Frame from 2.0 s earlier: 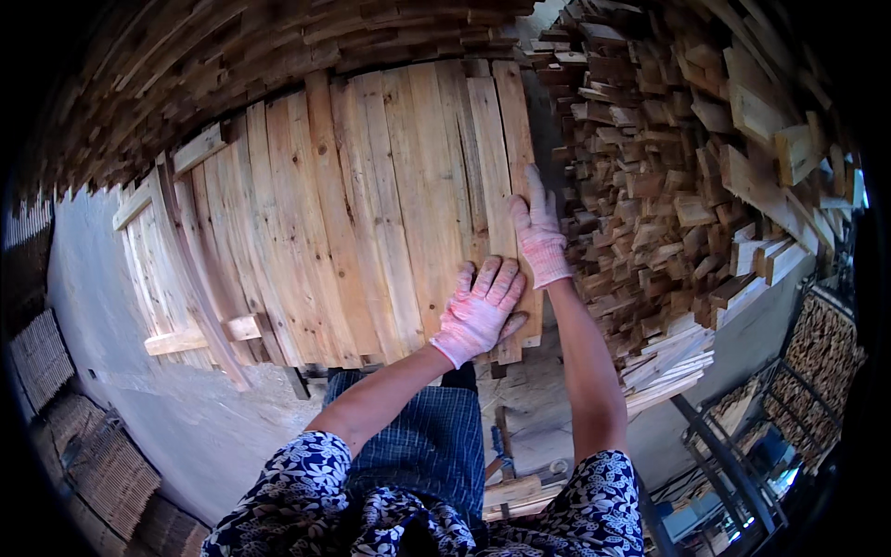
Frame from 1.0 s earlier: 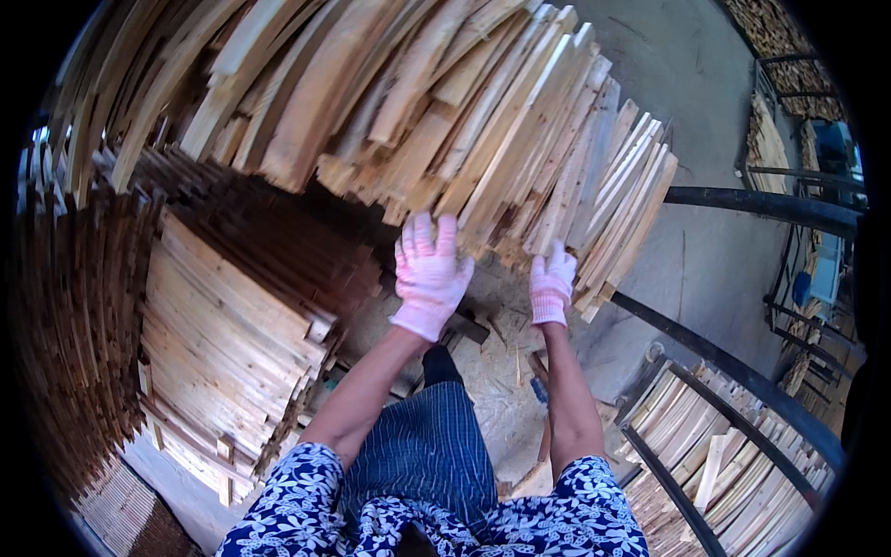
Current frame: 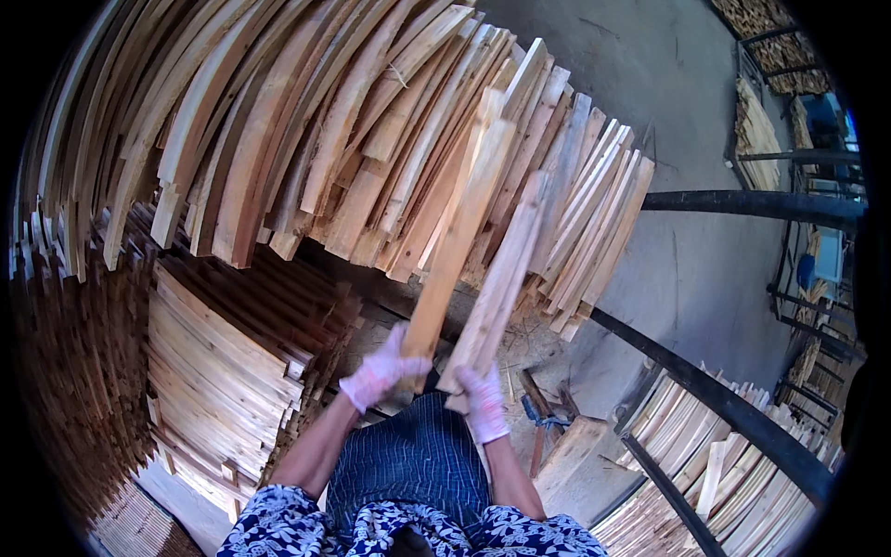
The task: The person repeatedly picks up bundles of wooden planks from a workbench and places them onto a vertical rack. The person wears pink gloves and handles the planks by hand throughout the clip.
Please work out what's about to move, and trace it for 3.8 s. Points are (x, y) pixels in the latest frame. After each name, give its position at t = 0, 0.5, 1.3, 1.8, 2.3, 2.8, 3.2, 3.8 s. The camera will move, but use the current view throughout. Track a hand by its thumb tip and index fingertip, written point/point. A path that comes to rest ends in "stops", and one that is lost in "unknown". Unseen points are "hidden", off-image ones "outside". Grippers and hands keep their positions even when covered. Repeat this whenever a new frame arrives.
pair of tan wooden slats: (457, 237) (456, 284) (205, 433) (212, 461) (194, 468) (219, 478) (245, 507) (342, 460)
pair of pale pinkish wooden slats: (498, 285) (463, 332) (238, 392) (236, 384) (192, 389) (173, 349) (174, 347) (170, 340)
left hand: (430, 364)/(420, 330) (405, 407)/(392, 372) (284, 495)/(267, 489) (263, 487)/(247, 483) (234, 473)/(214, 474) (217, 468)/(213, 473) (253, 501)/(260, 493) (345, 459)/(357, 447)
right hand: (459, 367)/(468, 356) (423, 390)/(435, 369) (304, 437)/(295, 408) (262, 394)/(242, 366) (215, 384)/(196, 378) (178, 338)/(178, 347) (180, 328)/(176, 344) (186, 330)/(175, 335)

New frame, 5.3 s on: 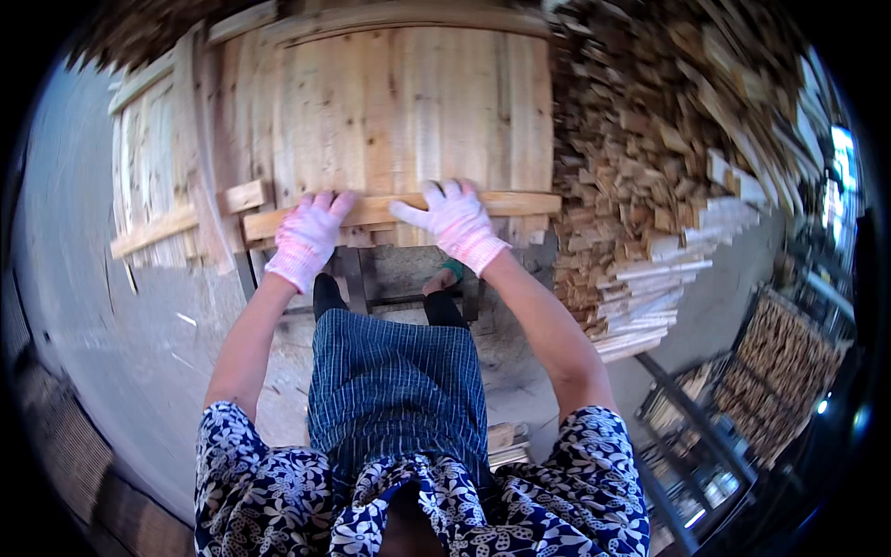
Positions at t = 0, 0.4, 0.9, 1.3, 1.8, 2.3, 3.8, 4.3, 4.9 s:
pair of tan wooden slats: (401, 210) (415, 182) stops
bundle of light wooden planks: hidden (611, 345) (611, 345) (610, 340) (602, 338) (592, 348) (568, 290) (406, 108) (413, 112)
pale knotted wooden plank: hidden hidden hidden hidden hidden (590, 329) (552, 259) (345, 107) (206, 161)
yellowish wooden plank: hidden hidden hidden hidden hidden hidden (612, 310) (457, 59) (444, 96)
left hand: (334, 222)/(344, 197) (364, 236)/(382, 193) (556, 364)/(562, 347) (566, 360)/(569, 326) (570, 352)/(564, 323) (568, 354)/(552, 323) (481, 345)/(494, 257) (368, 127)/(342, 118) (210, 195)/(197, 183)
right hand: (430, 212)/(394, 204) (429, 260)/(432, 226) (587, 360)/(592, 365) (591, 350)/(579, 359) (588, 350)/(578, 346) (566, 375)/(557, 349) (543, 366)/(571, 321) (413, 133)/(472, 100) (437, 144)/(480, 98)

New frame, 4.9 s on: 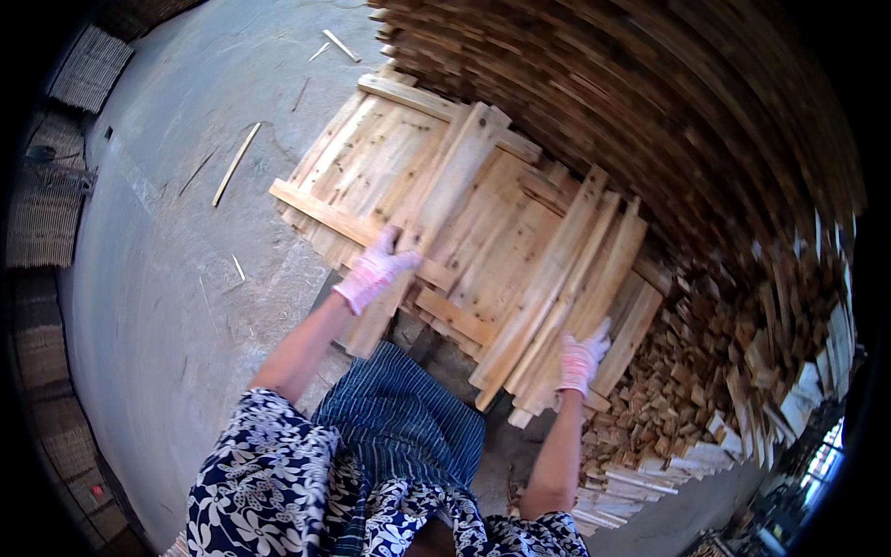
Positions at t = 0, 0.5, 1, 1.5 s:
pale knotted wooden plank: (425, 223) (352, 163) (347, 165) (344, 166)
yellowish wooden plank: (592, 306) (560, 284) (488, 222) (372, 182)
reddish wooden plank: (420, 202) (420, 202) (420, 202) (341, 164)
left hand: (412, 252)/(399, 227) (349, 173)/(345, 158) (340, 177)/(331, 165) (345, 169)/(336, 161)
right hand: (568, 335)/(610, 321) (517, 326)/(567, 315) (465, 231)/(506, 230) (354, 173)/(396, 176)

